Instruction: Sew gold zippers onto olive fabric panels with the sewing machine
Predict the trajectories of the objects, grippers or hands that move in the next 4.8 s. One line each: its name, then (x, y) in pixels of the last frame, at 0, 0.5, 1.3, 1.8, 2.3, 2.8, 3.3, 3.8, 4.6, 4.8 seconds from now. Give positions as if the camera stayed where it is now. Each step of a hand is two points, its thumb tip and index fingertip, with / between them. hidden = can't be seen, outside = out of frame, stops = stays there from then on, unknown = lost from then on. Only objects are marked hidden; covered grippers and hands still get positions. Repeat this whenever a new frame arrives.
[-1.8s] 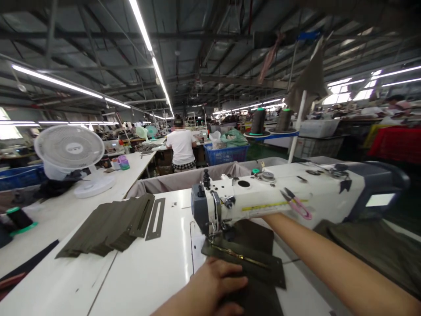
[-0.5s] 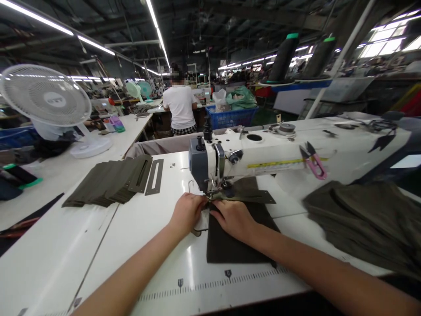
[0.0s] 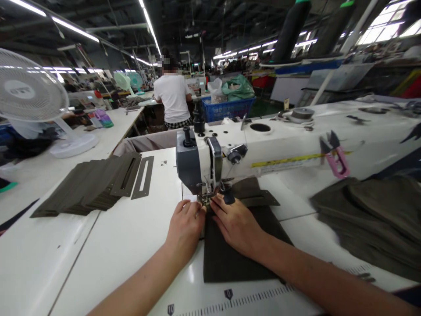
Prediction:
olive zipper panel with slotted trim: (242, 239) (243, 235) (241, 231) (243, 229) (222, 262) (238, 261) (254, 237) (246, 238) (245, 247) (249, 243)
left hand: (202, 212)/(206, 212) (204, 207)/(205, 210) (202, 206)/(205, 210) (198, 209)/(203, 210) (210, 251)/(219, 241) (218, 221)/(215, 225) (209, 231)/(210, 238) (206, 229)/(214, 225) (205, 224)/(210, 224) (205, 225)/(210, 227)
right hand: (216, 215)/(210, 204) (216, 209)/(210, 201) (214, 203)/(212, 208) (233, 204)/(229, 194) (237, 264)/(236, 278) outside/(174, 297) unknown

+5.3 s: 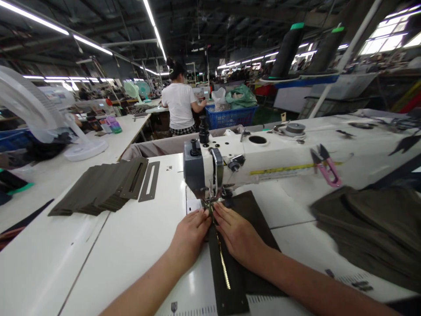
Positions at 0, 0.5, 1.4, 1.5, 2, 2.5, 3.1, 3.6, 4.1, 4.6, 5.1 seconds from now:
olive zipper panel with slotted trim: (242, 250) (244, 248) (241, 240) (240, 240) (240, 236) (235, 226) (234, 225) (233, 222) (238, 222) (236, 218) (234, 218)
left hand: (208, 225)/(215, 221) (210, 224)/(215, 219) (207, 223)/(213, 216) (205, 224)/(213, 218) (208, 231)/(214, 228) (205, 224)/(214, 218) (203, 224)/(210, 221) (203, 238)/(207, 234) (203, 240)/(214, 229) (208, 229)/(214, 224) (210, 227)/(216, 221)
right hand: (220, 225)/(211, 213) (220, 223)/(213, 211) (216, 223)/(212, 218) (217, 225)/(215, 222) (219, 231)/(209, 224) (219, 223)/(210, 222) (217, 211)/(215, 215) (214, 212)/(213, 216) (216, 214)/(211, 213) (215, 208)/(211, 209) (215, 202)/(218, 207)

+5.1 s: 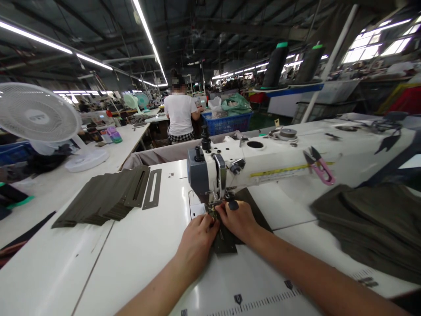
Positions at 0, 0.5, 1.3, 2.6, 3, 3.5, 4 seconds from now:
olive zipper panel with slotted trim: (238, 221) (238, 218) (239, 213) (235, 206) (235, 206) (234, 204) (235, 201)
left hand: (215, 231)/(221, 224) (212, 233)/(220, 225) (207, 234)/(217, 222) (208, 221)/(213, 219) (209, 221)/(213, 217) (207, 216)/(211, 215) (206, 212)/(211, 216)
right hand: (219, 206)/(222, 211) (221, 210)/(221, 209) (226, 234)/(219, 227) (221, 223)/(214, 215) (222, 219)/(214, 214) (220, 211)/(214, 214) (220, 211)/(215, 215)

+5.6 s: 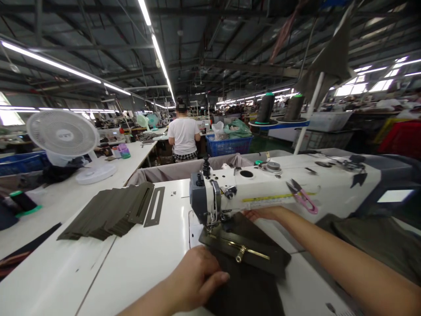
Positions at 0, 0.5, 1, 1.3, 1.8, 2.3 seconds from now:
olive zipper panel with slotted trim: (247, 263) (247, 253) (253, 259) (251, 255) (254, 256) (252, 250)
left hand: (229, 278)/(232, 289) (250, 286)/(258, 267) (207, 253)/(211, 242) (209, 245)/(212, 242) (210, 244)/(214, 243) (208, 239)/(212, 240)

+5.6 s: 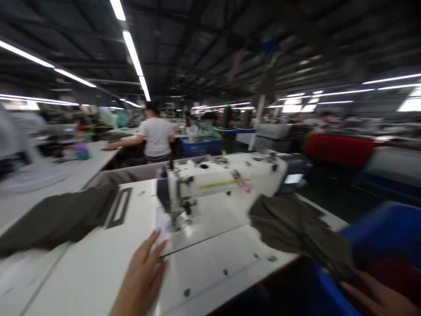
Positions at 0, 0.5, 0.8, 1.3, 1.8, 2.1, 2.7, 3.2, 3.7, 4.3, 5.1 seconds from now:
olive panel with gold zipper: hidden hidden (309, 209) (223, 282) (226, 281) (228, 281) (221, 254) (209, 258) (228, 266) (211, 269) (208, 261)

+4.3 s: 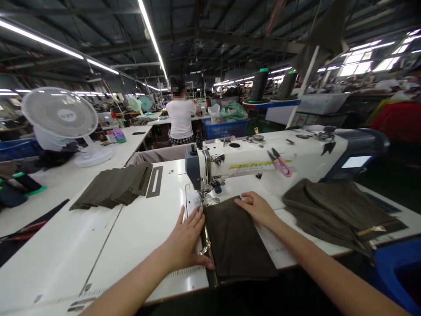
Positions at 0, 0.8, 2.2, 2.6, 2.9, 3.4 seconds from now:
olive panel with gold zipper: (236, 241) (233, 234) (233, 233) (232, 234) (240, 241) (239, 238)
olive slotted trim strip: (155, 181) (155, 181) (193, 253) (195, 251) (177, 233) (211, 253)
left hand: (215, 262)/(209, 215) (215, 266)/(213, 241) (180, 299)/(193, 264) (191, 259)/(200, 233) (176, 219)/(183, 212) (204, 231)/(212, 222)
right hand: (235, 198)/(238, 196) (217, 232)/(210, 214) (217, 225)/(210, 212) (217, 224)/(209, 208) (220, 229)/(211, 213) (221, 229)/(212, 212)

